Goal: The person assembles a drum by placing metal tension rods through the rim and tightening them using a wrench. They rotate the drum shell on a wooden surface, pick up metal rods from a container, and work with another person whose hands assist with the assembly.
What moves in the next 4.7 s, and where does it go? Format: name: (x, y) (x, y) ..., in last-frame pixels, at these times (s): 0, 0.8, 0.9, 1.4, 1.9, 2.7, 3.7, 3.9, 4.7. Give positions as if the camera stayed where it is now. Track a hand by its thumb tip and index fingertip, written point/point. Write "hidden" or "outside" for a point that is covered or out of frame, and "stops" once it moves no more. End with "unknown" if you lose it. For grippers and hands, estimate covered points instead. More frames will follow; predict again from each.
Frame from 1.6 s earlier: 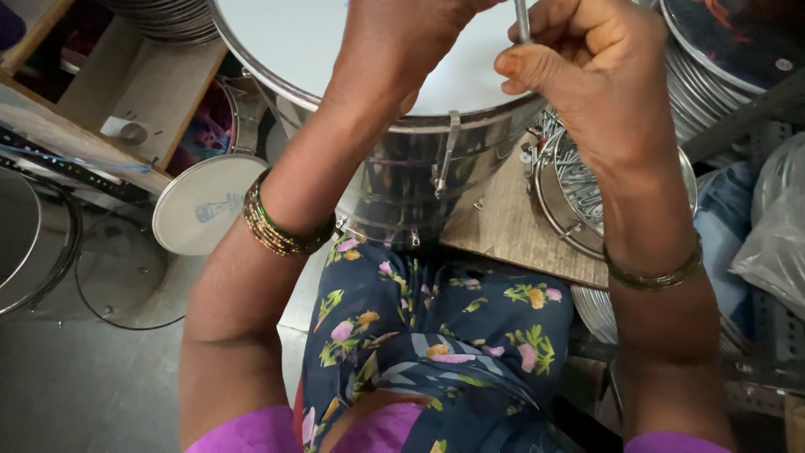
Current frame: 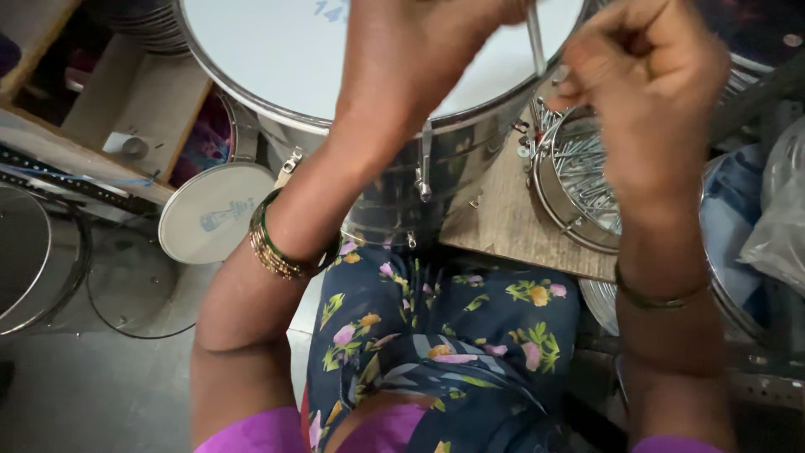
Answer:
large steel drum with white head: (384, 88) (380, 68) (376, 68) (369, 73) (369, 73) (372, 74) (365, 76) stops
hooked metal tension rod: (536, 38) (608, 72) (592, 71) (556, 85) (555, 66) hidden hidden hidden hidden
left hand: outside/(526, 5) (550, 71)/(550, 19) (542, 73)/(532, 38) (539, 86)/(521, 66) (530, 71)/(557, 21) (536, 76)/(555, 43) (561, 63)/(571, 32) (568, 61)/(569, 32) (533, 110)/(580, 21)
right hand: (579, 37)/(588, 40) (646, 51)/(648, 53) (606, 58)/(609, 54) (564, 80)/(567, 80) (549, 81)/(551, 80) (515, 198)/(509, 191) (518, 162)/(504, 142) (522, 162)/(511, 140) (513, 171)/(518, 153)

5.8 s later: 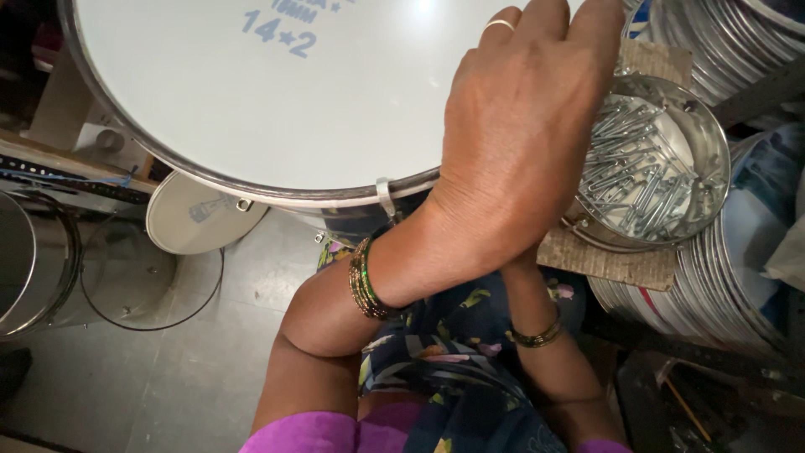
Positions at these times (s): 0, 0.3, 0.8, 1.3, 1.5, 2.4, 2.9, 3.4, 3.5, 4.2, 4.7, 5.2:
large steel drum with white head: (340, 94) (342, 95) (327, 102) (380, 112) (401, 110) (404, 121) (403, 119) (408, 115) (411, 115) (398, 115) stops
left hand: (546, 83)/(586, 19) (548, 83)/(583, 25) (542, 127)/(572, 95) (478, 257)/(458, 236) (481, 251)/(457, 230) (488, 223)/(473, 203) (454, 231)/(460, 206) (451, 226)/(459, 204) (450, 223)/(457, 204) (447, 230)/(441, 210) (434, 223)/(435, 212) (435, 229)/(444, 212)
right hand: (496, 166)/(505, 149) (494, 168)/(504, 150) (500, 174)/(516, 155) (450, 255)/(459, 240) (458, 263)/(460, 240) (463, 247)/(459, 254) (446, 244)/(458, 235) (459, 208)/(474, 191) (468, 198)/(483, 182) (466, 209)/(490, 215) (495, 193)/(515, 202) (435, 229)/(453, 212)

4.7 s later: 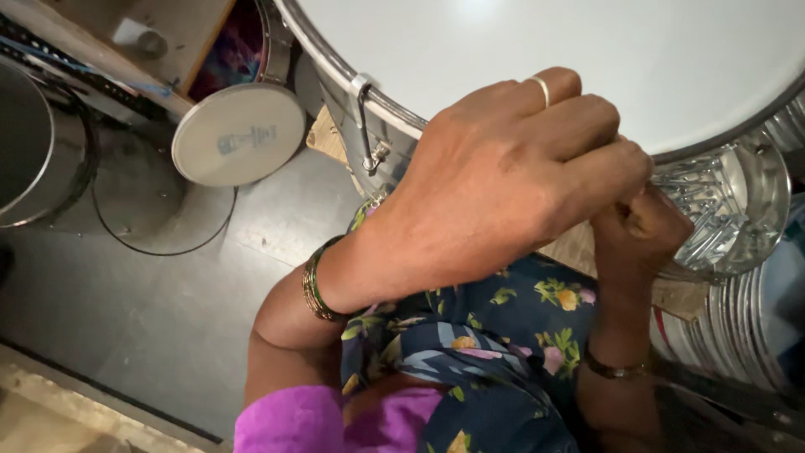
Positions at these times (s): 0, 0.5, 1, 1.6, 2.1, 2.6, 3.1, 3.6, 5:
large steel drum with white head: (528, 76) (526, 76) (535, 73) (520, 65) (523, 61) (530, 64) (528, 65) (518, 78) (577, 71)
left hand: (587, 191)/(608, 177) (587, 197)/(621, 178) (594, 196)/(620, 174) (616, 186)/(628, 168) (615, 186)/(624, 171) (623, 186)/(617, 160) (625, 174)/(612, 148) outside/(236, 14) (462, 175)/(426, 171)
right hand: (577, 188)/(596, 202) (518, 208)/(543, 195) (521, 218)/(541, 198) (513, 220)/(525, 211) (518, 215)/(528, 208) (513, 210)/(531, 212) (512, 204)/(525, 200) (636, 203)/(640, 190) (778, 89)/(804, 71)

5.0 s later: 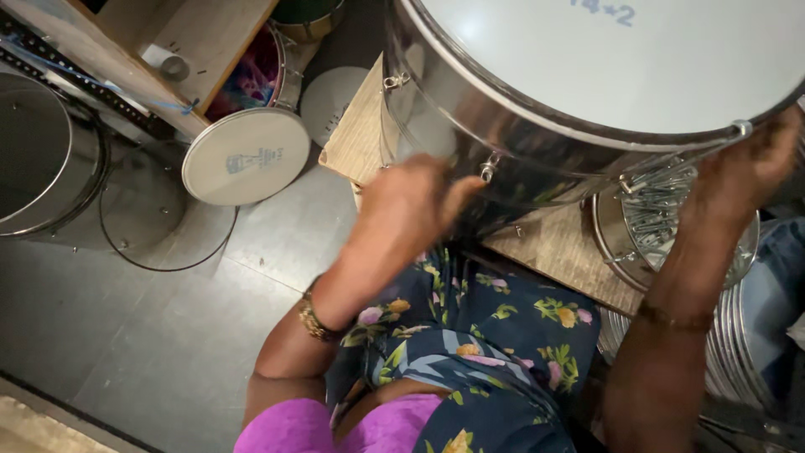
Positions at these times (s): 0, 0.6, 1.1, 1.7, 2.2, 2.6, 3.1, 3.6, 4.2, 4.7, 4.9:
large steel drum with white head: (572, 88) (559, 90) (524, 85) (565, 100) stops
hooked metal tension rod: hidden hidden hidden hidden hidden (669, 246) (706, 215) (597, 234) (632, 226) (658, 213) (663, 216)
left hand: (470, 174)/(436, 171) (388, 75)/(379, 71) (436, 173)/(427, 160) (438, 202)/(434, 164) (402, 174)/(403, 186) (419, 173)/(417, 179) (506, 242)/(502, 229) (555, 280)/(573, 283) (566, 300)/(579, 280) (550, 293)/(565, 270) (548, 294)/(563, 271)
right hand: (746, 112)/(767, 98) (500, 230)/(574, 183) (585, 213)/(644, 157) (755, 161)/(749, 145) (701, 251)/(705, 245) (690, 248)/(696, 249) (762, 231)/(753, 228) (623, 253)/(615, 224) (638, 225)/(627, 214) (667, 208)/(647, 203) (670, 208)/(650, 206)

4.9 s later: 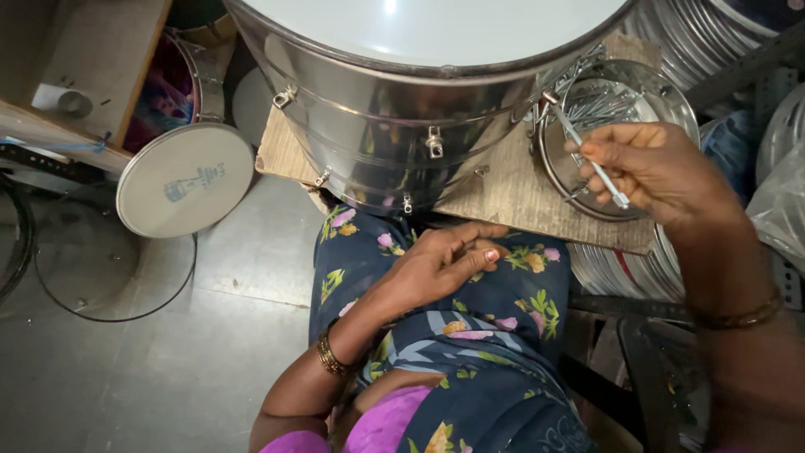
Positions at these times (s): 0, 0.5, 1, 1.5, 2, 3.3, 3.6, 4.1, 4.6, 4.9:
hooked metal tension rod: (589, 155) (581, 158) (531, 121) (546, 102) (590, 69) hidden hidden hidden hidden hidden
left hand: (491, 255)/(504, 230) (491, 255)/(501, 229) (504, 209)/(489, 171) (514, 172)/(512, 140) (528, 205)/(519, 147) (606, 19)/outside (590, 35)/outside (610, 24)/outside (622, 6)/outside (595, 32)/outside
right hand: (593, 146)/(576, 147) (584, 151)/(568, 149) (532, 126)/(529, 121) (556, 100)/(557, 89) (599, 63)/(602, 66) (583, 77)/(588, 69) (550, 105)/(573, 87) (556, 97)/(606, 65) (559, 91)/(608, 63) (547, 104)/(576, 87)

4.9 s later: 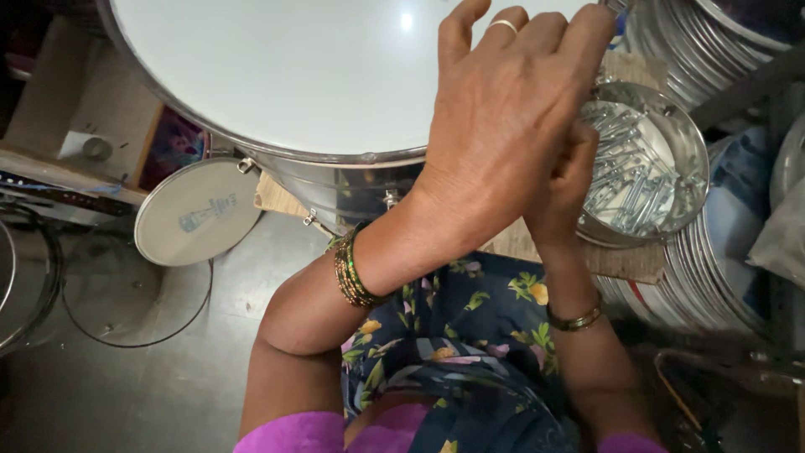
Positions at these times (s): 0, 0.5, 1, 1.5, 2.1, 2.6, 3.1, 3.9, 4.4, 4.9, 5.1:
hooked metal tension rod: hidden hidden (556, 82) (563, 104) stops
hooked metal tension rod: hidden hidden hidden hidden hidden (648, 163) (635, 141) (544, 196) (466, 172) hidden hidden
left hand: (547, 97)/(591, 22) (556, 85)/(592, 12) (564, 69)/(569, 39) (346, 151)/(324, 104) (342, 160)/(323, 122) (343, 151)/(325, 109) (336, 156)/(321, 110) (352, 163)/(337, 115) (366, 160)/(358, 110) (441, 192)/(449, 130) (439, 178)/(441, 138)
right hand: (525, 144)/(553, 124) (513, 148)/(557, 117) (513, 153)/(531, 134) (625, 172)/(624, 170) (577, 180)/(585, 177) (642, 166)/(640, 165) (666, 115)/(665, 109) (500, 215)/(495, 208) (443, 187)/(441, 180) (440, 186)/(446, 186) (439, 191)/(452, 180)

